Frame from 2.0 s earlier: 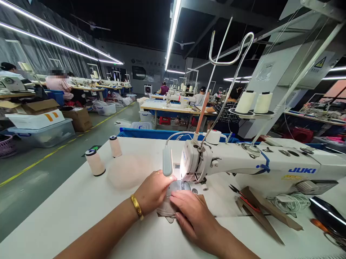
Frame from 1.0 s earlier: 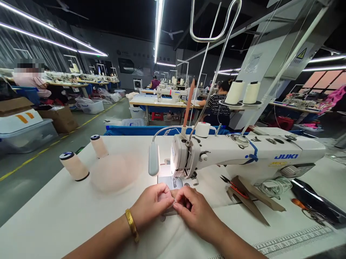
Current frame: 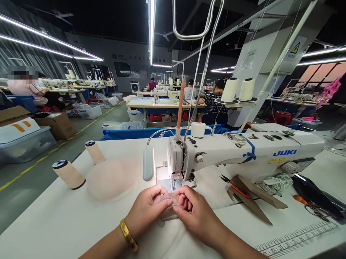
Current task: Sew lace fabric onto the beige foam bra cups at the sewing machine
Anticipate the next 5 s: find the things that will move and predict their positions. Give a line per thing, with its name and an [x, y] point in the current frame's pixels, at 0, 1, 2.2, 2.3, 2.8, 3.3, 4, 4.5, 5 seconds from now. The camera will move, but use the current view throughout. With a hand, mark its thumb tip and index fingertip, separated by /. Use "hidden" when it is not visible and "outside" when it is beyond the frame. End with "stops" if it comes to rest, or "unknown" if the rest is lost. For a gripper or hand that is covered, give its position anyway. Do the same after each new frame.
sheer pale pink fabric piece: [171, 209] [172, 208] [171, 211] [171, 211] [172, 209] [175, 206] [175, 204] [173, 207] [173, 197]
left hand: [171, 201]/[166, 204] [174, 201]/[175, 206] [178, 206]/[174, 203] [178, 206]/[174, 207] [168, 199]/[169, 195] [170, 200]/[174, 205] [168, 194]/[173, 199] [177, 244]/[169, 217] [168, 200]/[174, 197]
right hand: [176, 207]/[174, 199] [177, 199]/[178, 205] [178, 201]/[180, 208] [178, 201]/[179, 208] [179, 196]/[179, 202] [181, 197]/[176, 202] [184, 193]/[176, 193] [187, 203]/[173, 199] [179, 194]/[177, 201]

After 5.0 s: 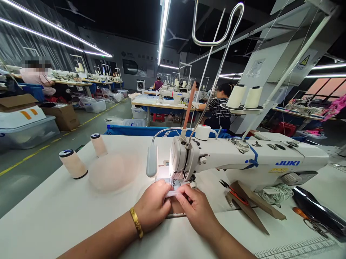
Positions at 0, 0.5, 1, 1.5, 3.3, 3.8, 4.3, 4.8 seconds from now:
sheer pale pink fabric piece: [173, 196] [174, 197] [172, 195] [172, 195] [180, 198] [175, 193] [177, 191] [171, 188]
left hand: [168, 198]/[173, 196] [168, 203]/[171, 215] [165, 200]/[166, 209] [163, 204]/[169, 210] [167, 205]/[168, 206] [170, 205]/[175, 208] [169, 202]/[176, 208] [169, 199]/[172, 206]
right hand: [179, 193]/[176, 200] [178, 210]/[181, 218] [180, 205]/[179, 211] [182, 203]/[178, 210] [196, 191]/[186, 189] [189, 199]/[180, 201] [185, 203]/[175, 204] [187, 201]/[174, 199]

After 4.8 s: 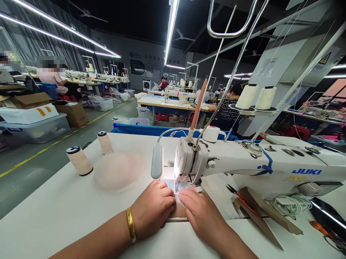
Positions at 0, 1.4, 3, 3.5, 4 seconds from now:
sheer pale pink fabric piece: [176, 191] [146, 175] [114, 173] [118, 172] [118, 172]
left hand: [173, 202]/[175, 208] [159, 163]/[156, 168] [116, 166]/[119, 155] unknown
right hand: [191, 205]/[177, 202] [183, 212]/[169, 210] [136, 151]/[136, 153] [202, 228]/[197, 225] [239, 231]/[239, 238]

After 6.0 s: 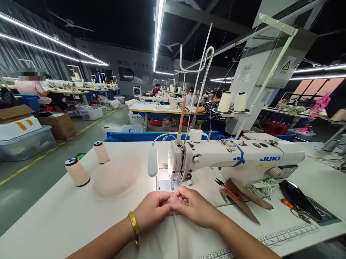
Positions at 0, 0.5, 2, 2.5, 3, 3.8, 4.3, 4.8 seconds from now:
sheer pale pink fabric piece: [173, 219] [174, 216] [175, 219] [175, 219] [175, 219] [175, 220] [175, 213] [178, 207]
left hand: [178, 207]/[164, 210] [176, 201]/[168, 207] [176, 203]/[170, 202] [175, 204]/[169, 204] [175, 204]/[168, 208] [173, 204]/[167, 210] [170, 198]/[171, 209] [170, 205]/[174, 203]
right hand: [172, 208]/[177, 204] [174, 199]/[177, 203] [176, 200]/[178, 208] [176, 200]/[177, 207] [176, 199]/[178, 207] [176, 199]/[178, 206] [179, 197]/[176, 201] [183, 194]/[176, 195]

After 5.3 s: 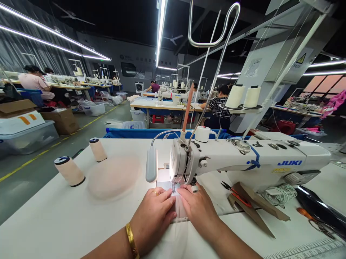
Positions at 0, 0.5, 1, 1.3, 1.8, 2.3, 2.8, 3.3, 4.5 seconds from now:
sheer pale pink fabric piece: [180, 212] [176, 214] [178, 202] [182, 200] [179, 200] [177, 206] [175, 203] [175, 199] [174, 193]
left hand: [171, 210]/[176, 207] outside/[174, 222] [167, 206]/[171, 201] [169, 207]/[170, 209] [176, 209]/[170, 217] [173, 220]/[176, 229] [170, 201]/[172, 211] [167, 204]/[168, 214] [168, 196]/[172, 205]
right hand: [186, 195]/[178, 195] [176, 236]/[177, 210] [188, 195]/[186, 204] [187, 192]/[184, 202] [187, 195]/[187, 209] [178, 234]/[187, 234] [179, 218]/[183, 218] [180, 216]/[180, 218] [182, 201]/[180, 204]

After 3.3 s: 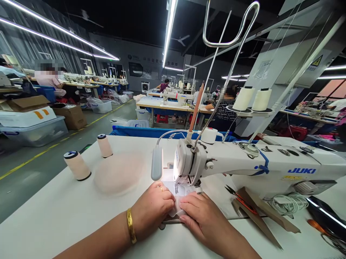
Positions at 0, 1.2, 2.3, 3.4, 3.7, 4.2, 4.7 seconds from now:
sheer pale pink fabric piece: [178, 199] [177, 193] [179, 209] [177, 200] [177, 197] [176, 192] [175, 187]
left hand: [170, 203]/[170, 213] [171, 195]/[174, 205] [171, 210]/[167, 214] [170, 219]/[173, 232] [169, 209]/[171, 221] [169, 205]/[171, 214] [171, 190]/[172, 200]
right hand: [183, 216]/[183, 218] [185, 201]/[183, 204] [187, 212]/[182, 216] [188, 216]/[181, 220] [188, 210]/[179, 210] [191, 208]/[181, 208] [192, 202]/[179, 192]

